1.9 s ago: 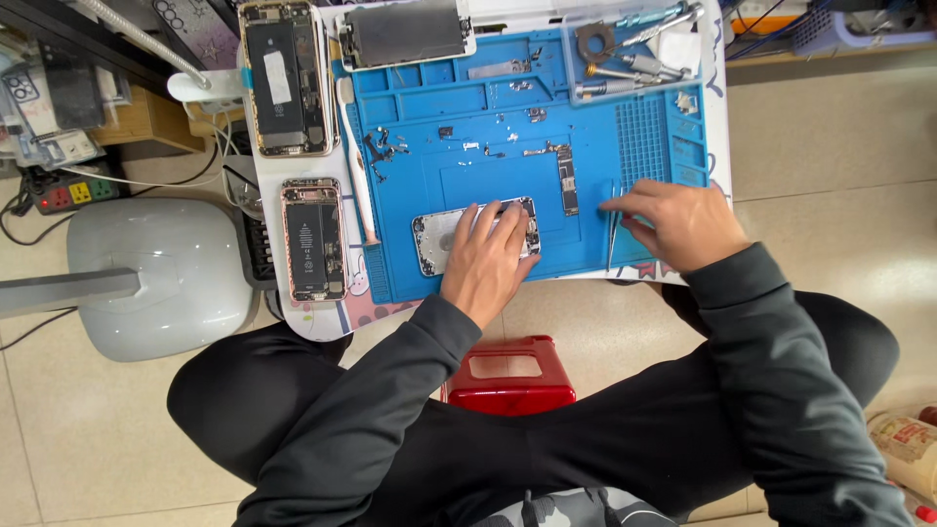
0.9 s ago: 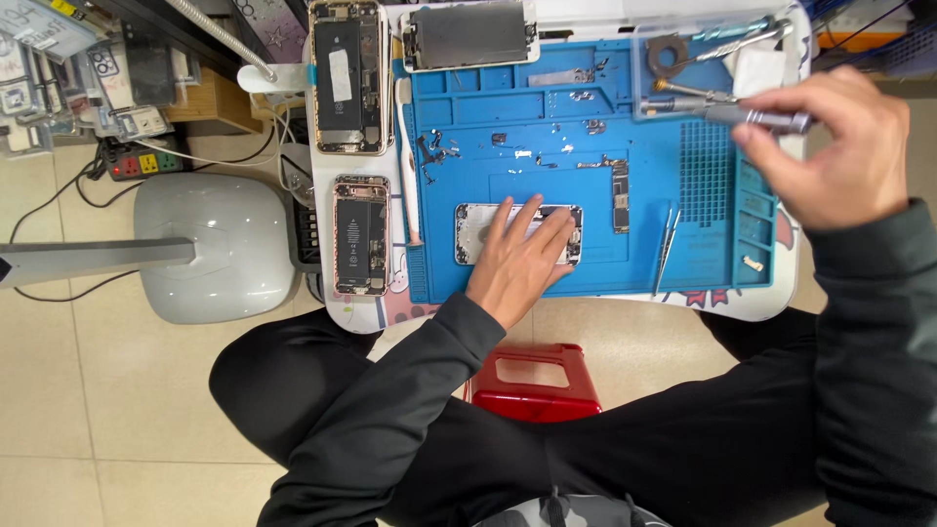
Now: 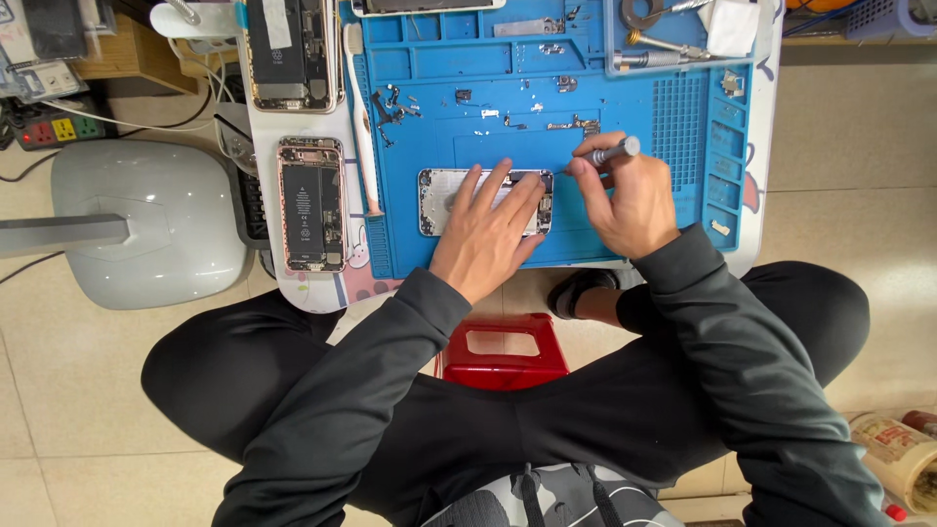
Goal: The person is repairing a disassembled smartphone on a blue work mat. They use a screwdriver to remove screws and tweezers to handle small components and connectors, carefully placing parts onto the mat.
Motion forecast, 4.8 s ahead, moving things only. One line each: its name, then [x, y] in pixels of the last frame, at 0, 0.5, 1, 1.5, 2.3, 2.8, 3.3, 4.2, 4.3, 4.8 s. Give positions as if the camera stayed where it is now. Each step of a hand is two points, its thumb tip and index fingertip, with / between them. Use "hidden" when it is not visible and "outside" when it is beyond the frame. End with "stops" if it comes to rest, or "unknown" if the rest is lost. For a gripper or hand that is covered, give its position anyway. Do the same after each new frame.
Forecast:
silver precision screwdriver: [603, 155] [586, 158] [583, 160] [577, 165] [561, 172] hidden hidden hidden hidden hidden
right hand: [576, 158]/[579, 155] [566, 161]/[570, 158] [563, 164]/[568, 158] [560, 169]/[562, 163] [566, 155]/[551, 148] [546, 158]/[548, 154] [564, 149]/[547, 143] [552, 154]/[542, 146] [549, 153]/[548, 151] [545, 162]/[557, 152]

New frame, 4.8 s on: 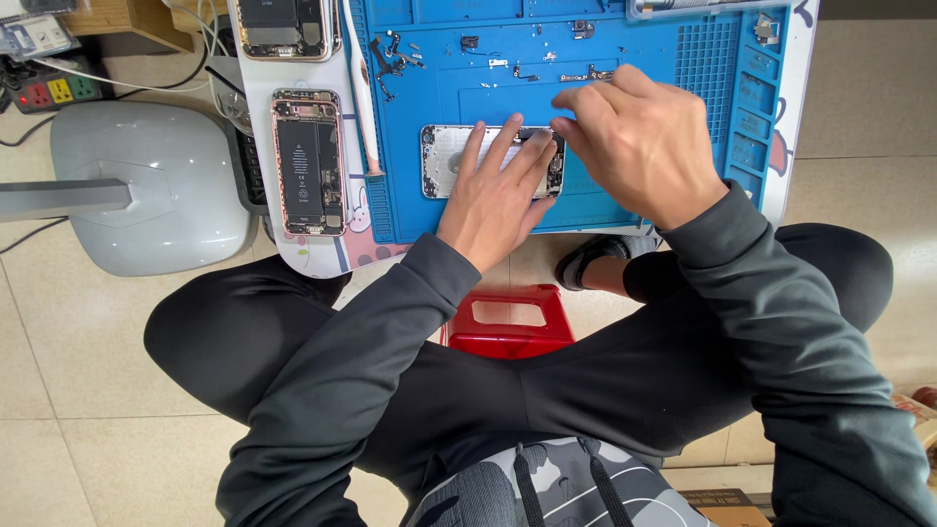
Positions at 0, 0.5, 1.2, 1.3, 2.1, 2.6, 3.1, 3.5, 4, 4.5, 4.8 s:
silver precision screwdriver: hidden hidden [762, 30] outside outside outside outside outside stops
left hand: [557, 200]/[553, 141] [555, 199]/[554, 141] [555, 199]/[554, 144] [553, 197]/[552, 143] [528, 165]/[527, 141] [528, 157]/[528, 138] [526, 146]/[528, 138] [524, 138]/[528, 149] [547, 136]/[537, 148] [537, 139]/[538, 150] [522, 146]/[535, 150]
right hand: [559, 114]/[571, 102] [572, 105]/[561, 95] [770, 14]/outside outside outside outside outside [701, 73]/[701, 51] [556, 154]/[563, 147] [560, 138]/[569, 152] [560, 137]/[565, 149]

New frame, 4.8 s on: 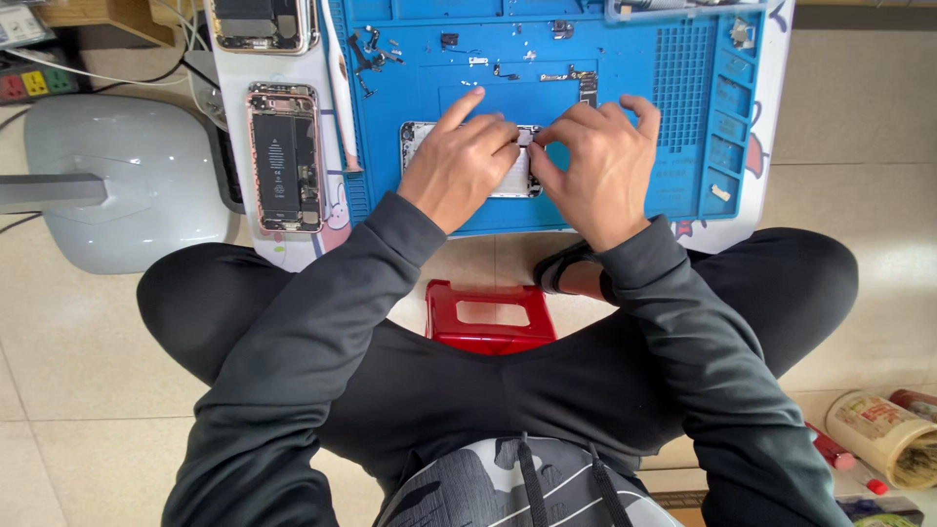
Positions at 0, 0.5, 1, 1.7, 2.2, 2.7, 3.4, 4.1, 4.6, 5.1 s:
left hand: [497, 142]/[510, 147] [511, 157]/[518, 146] [509, 167]/[512, 150] [508, 182]/[504, 150] [509, 145]/[503, 144] [498, 140]/[497, 144] [495, 137]/[490, 154] [491, 149]/[490, 147] [493, 146]/[482, 148] [498, 139]/[488, 135]

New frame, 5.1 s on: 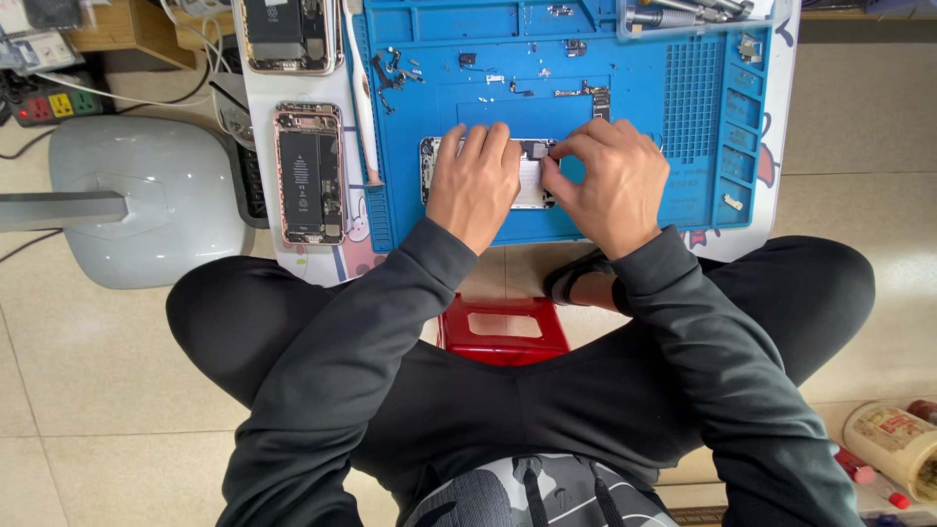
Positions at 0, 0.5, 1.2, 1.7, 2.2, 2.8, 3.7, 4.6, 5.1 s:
left hand: [516, 152]/[506, 149] [522, 153]/[519, 151] [538, 152]/[535, 153] [538, 151]/[534, 153] [537, 152]/[534, 152] [534, 151]/[530, 152] [531, 151]/[521, 157] [528, 140]/[523, 151] [520, 139]/[515, 151]
right hand: [552, 150]/[559, 159] [551, 149]/[561, 157] [764, 55]/[749, 55] [758, 31]/[763, 30] [766, 39]/[760, 42] [778, 42]/[774, 46] [567, 162]/[562, 162] [546, 166]/[544, 161] [548, 163]/[543, 157]

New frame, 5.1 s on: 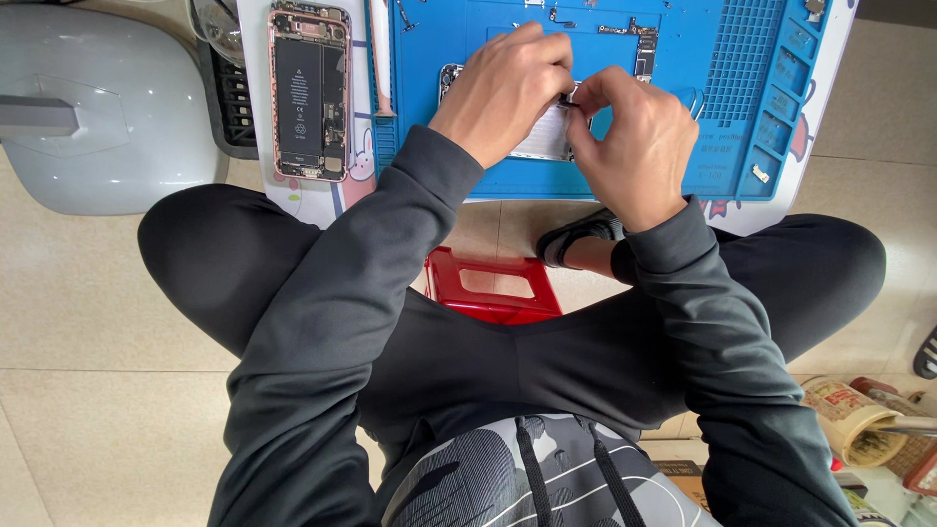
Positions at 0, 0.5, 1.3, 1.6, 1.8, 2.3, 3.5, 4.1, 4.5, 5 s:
metal tweezers: [694, 111] [694, 111] [694, 111] [694, 111] [694, 111] [694, 111] hidden [699, 121] [625, 128] [626, 133]
left hand: [557, 80]/[549, 93] [551, 78]/[545, 94] [546, 97]/[547, 105] [550, 111]/[557, 99] [550, 112]/[557, 96] [556, 100]/[558, 98] [555, 99]/[556, 101] [552, 99]/[553, 99] [559, 107]/[560, 101] [561, 107]/[559, 105]
right hand: [587, 110]/[584, 102] [586, 110]/[579, 116] [591, 108]/[583, 107] [591, 105]/[586, 106] [589, 109]/[584, 109] [584, 108]/[585, 115] [617, 102]/[615, 105] [690, 124]/[705, 134] [627, 130]/[627, 124] [617, 128]/[617, 128]

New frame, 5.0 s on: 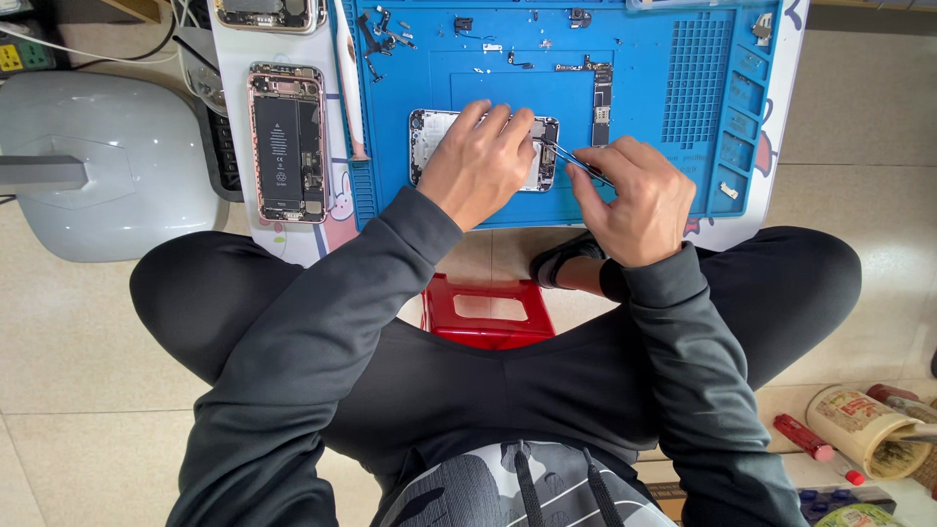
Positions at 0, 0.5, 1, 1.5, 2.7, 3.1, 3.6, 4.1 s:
left hand: [524, 142]/[523, 139] [519, 138]/[513, 148] [520, 137]/[511, 151] [507, 133]/[507, 153] [533, 121]/[529, 126] [535, 125]/[530, 122] [543, 132]/[537, 119] [535, 125]/[533, 124]

